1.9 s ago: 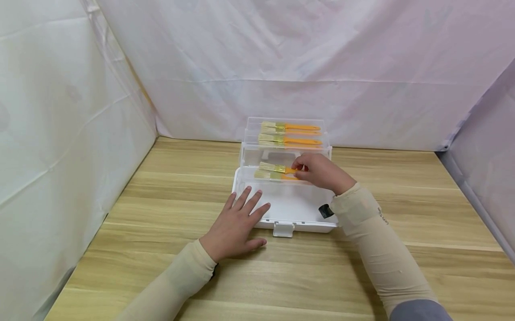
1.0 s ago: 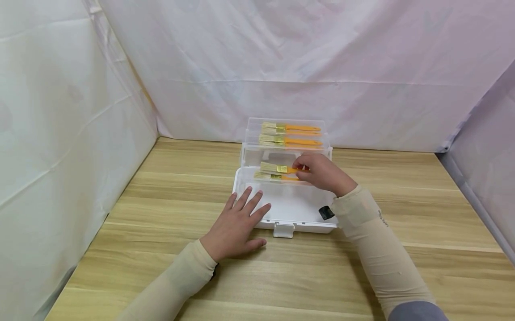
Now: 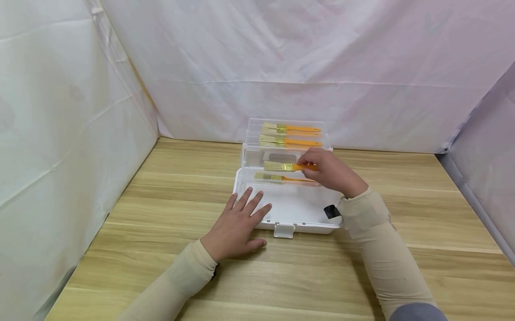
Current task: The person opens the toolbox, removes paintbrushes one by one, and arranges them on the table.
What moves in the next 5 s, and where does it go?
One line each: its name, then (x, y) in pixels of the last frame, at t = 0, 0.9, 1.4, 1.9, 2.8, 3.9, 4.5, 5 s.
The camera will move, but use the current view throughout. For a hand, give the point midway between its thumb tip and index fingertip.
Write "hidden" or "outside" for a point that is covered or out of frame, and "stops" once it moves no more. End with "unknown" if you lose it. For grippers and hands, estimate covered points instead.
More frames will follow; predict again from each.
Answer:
orange-handled paintbrush: (295, 167) (317, 165) (342, 167) (364, 170) (365, 163) (357, 164) stops
right hand: (301, 171) (325, 169) (351, 171) (370, 173) (369, 166) (363, 166) (365, 162) (358, 161)

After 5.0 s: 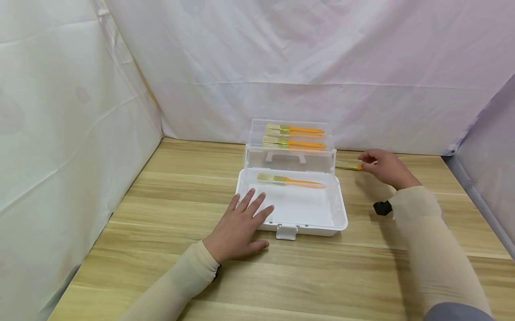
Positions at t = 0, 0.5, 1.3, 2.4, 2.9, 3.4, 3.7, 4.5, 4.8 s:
right hand: (362, 163) (359, 162) (349, 164) (310, 171) (304, 172) (300, 178) (298, 180) (295, 184) (294, 184)

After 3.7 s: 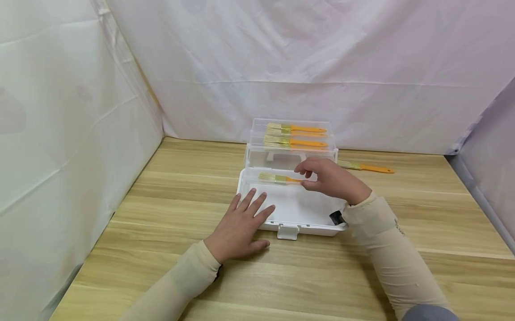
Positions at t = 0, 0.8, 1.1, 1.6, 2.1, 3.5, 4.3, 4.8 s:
orange-handled paintbrush: (292, 180) (292, 180) (293, 179) (294, 180) (295, 180) (298, 172) (300, 171) (303, 167)
right hand: (300, 180) (296, 184) (296, 184) (296, 185) (297, 185) (301, 178) (305, 177) (309, 172)

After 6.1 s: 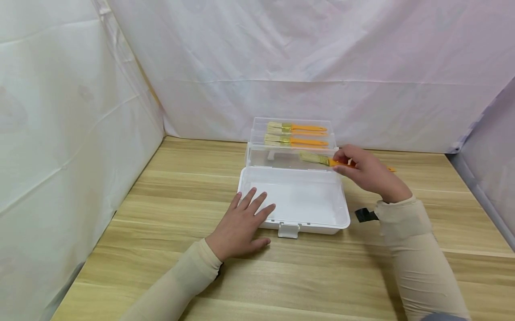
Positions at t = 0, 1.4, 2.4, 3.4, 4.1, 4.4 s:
orange-handled paintbrush: (333, 162) (375, 174) (374, 175) (370, 178) stops
right hand: (337, 166) (377, 176) (376, 177) (374, 180) (377, 173) (372, 162)

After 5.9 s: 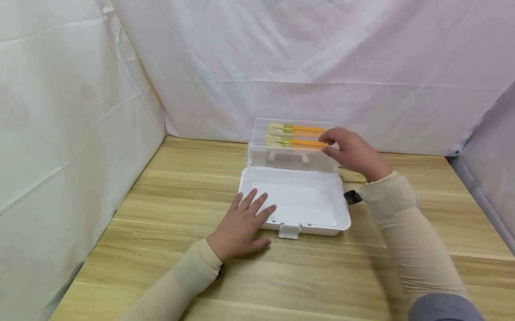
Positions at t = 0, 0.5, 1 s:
right hand: (324, 146) (313, 148) (309, 150)

